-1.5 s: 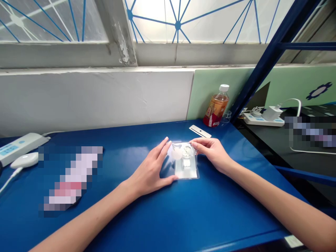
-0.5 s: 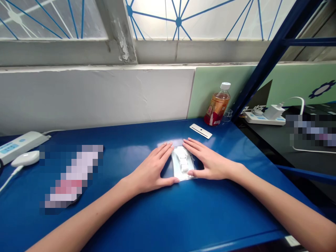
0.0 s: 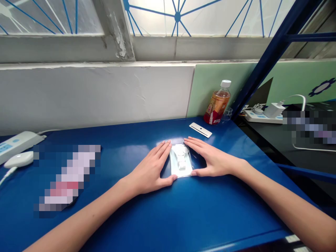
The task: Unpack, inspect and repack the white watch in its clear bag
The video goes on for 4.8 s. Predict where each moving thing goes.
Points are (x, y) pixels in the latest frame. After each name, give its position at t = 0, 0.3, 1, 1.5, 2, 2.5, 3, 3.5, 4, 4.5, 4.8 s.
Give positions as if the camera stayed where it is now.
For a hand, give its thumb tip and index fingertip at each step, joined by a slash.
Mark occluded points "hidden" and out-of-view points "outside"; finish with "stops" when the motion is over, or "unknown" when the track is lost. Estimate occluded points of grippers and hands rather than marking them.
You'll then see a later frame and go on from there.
clear plastic bag with white card and round tag: (181, 162) (181, 161) (180, 160) (180, 160) (176, 154) stops
left hand: (175, 177)/(175, 145) (177, 177)/(174, 145) (176, 176)/(173, 145) (176, 175)/(174, 144) (168, 158)/(167, 145) (172, 166)/(168, 147) (170, 167)/(166, 145) (169, 167)/(167, 146) (169, 166)/(169, 148) (168, 165)/(168, 148) (164, 159)/(170, 150)
right hand: (193, 177)/(184, 142) (193, 175)/(185, 142) (191, 173)/(182, 142) (189, 171)/(182, 143) (191, 157)/(185, 149) (190, 161)/(183, 142) (190, 159)/(184, 141) (191, 159)/(184, 141) (190, 167)/(183, 142) (190, 167)/(183, 144) (192, 157)/(183, 150)

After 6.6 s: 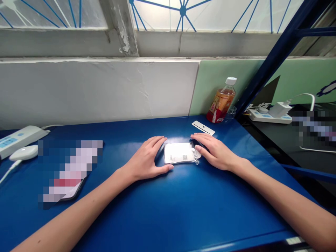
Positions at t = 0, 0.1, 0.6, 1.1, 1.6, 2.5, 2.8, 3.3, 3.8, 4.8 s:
clear plastic bag with white card and round tag: (180, 153) (180, 153) (179, 154) (180, 154) (176, 151) (179, 151) (178, 150) (178, 151) (177, 151) (169, 145)
white wristwatch: hidden hidden hidden hidden hidden hidden (188, 149) (195, 150) (204, 144) (183, 119)
left hand: (173, 167)/(167, 140) (172, 165)/(168, 139) (172, 166)/(169, 144) (172, 166)/(170, 146) (168, 162)/(166, 143) (183, 161)/(179, 143) (182, 158)/(180, 145) (182, 160)/(180, 145) (181, 159)/(179, 145) (182, 151)/(183, 139)
right hand: (196, 148)/(191, 138) (197, 146)/(191, 138) (189, 153)/(185, 144) (194, 149)/(183, 144) (199, 148)/(191, 149) (192, 156)/(185, 148) (193, 152)/(187, 148) (195, 157)/(189, 146) (204, 148)/(203, 143) (181, 109)/(173, 109)

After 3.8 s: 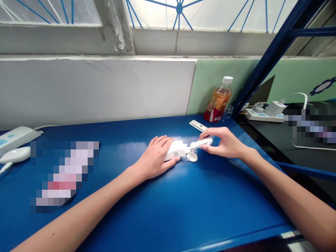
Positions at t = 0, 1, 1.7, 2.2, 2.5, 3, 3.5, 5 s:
clear plastic bag with white card and round tag: (175, 150) (167, 145) stops
white wristwatch: (202, 143) (180, 119) (173, 128) (174, 126) (176, 124) (176, 124) (175, 124) (174, 127)
left hand: (179, 159)/(177, 145) (179, 151)/(180, 139) (183, 143)/(189, 151) (180, 141)/(189, 152) (181, 141)/(191, 152) (180, 141)/(188, 149) stops
right hand: (202, 147)/(200, 143) (178, 108)/(170, 109) (171, 120)/(156, 127) (174, 117)/(158, 123) (176, 113)/(160, 120) (180, 109)/(160, 121) (179, 109)/(160, 121) (173, 115)/(159, 124)

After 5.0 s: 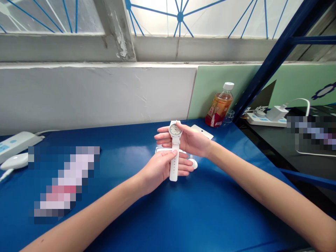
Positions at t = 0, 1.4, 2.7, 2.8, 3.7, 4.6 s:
clear plastic bag with white card and round tag: (168, 152) (168, 152) (168, 152) (168, 152) (174, 160) (174, 158)
white wristwatch: (175, 134) (174, 137) (173, 137) (173, 137) (187, 151) (189, 152)
left hand: (180, 150)/(189, 157) (182, 146)/(187, 154) (180, 145)/(183, 155) (178, 143)/(181, 153) (179, 167)/(182, 144) (179, 166)/(178, 151)
right hand: (174, 122)/(160, 132) (172, 123)/(160, 127) (173, 127)/(160, 128) (172, 130)/(161, 127) (193, 148)/(190, 146) (193, 152)/(192, 149)

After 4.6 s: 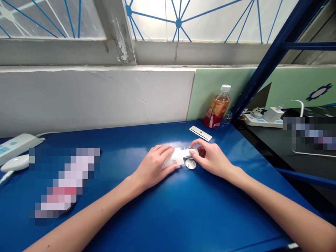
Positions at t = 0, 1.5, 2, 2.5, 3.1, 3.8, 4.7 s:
clear plastic bag with white card and round tag: (174, 159) (174, 158) (177, 158) (177, 158) (176, 160) (176, 160) (180, 162)
white wristwatch: (188, 153) (180, 154) hidden hidden hidden hidden (182, 160)
right hand: (192, 152)/(191, 149) (189, 165)/(182, 146) (193, 153)/(188, 144) (187, 165)/(178, 154) (188, 167)/(178, 159) (186, 168)/(177, 162) (191, 155)/(184, 153)

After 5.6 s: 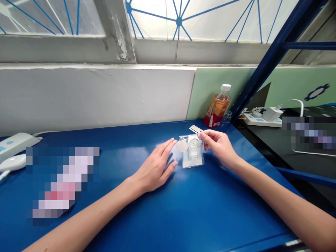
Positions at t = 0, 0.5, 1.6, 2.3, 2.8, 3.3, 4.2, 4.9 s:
clear plastic bag with white card and round tag: (192, 152) (191, 161) (187, 158) (185, 159) (184, 159) (185, 159) (179, 161) (179, 159)
white wristwatch: (194, 146) (189, 152) (185, 151) (184, 152) (183, 152) (183, 151) (182, 154) (184, 157)
left hand: (175, 162)/(178, 142) (181, 179)/(182, 146) (180, 171)/(177, 147) (181, 176)/(177, 145) (182, 178)/(177, 143) (181, 178)/(176, 142) (173, 159)/(176, 143) (178, 169)/(178, 148)
right hand: (200, 134)/(199, 141) (192, 141)/(192, 146) (189, 157)/(185, 142) (190, 170)/(185, 142) (190, 171)/(184, 142) (189, 161)/(186, 140) (189, 157)/(184, 142) (189, 170)/(182, 147)

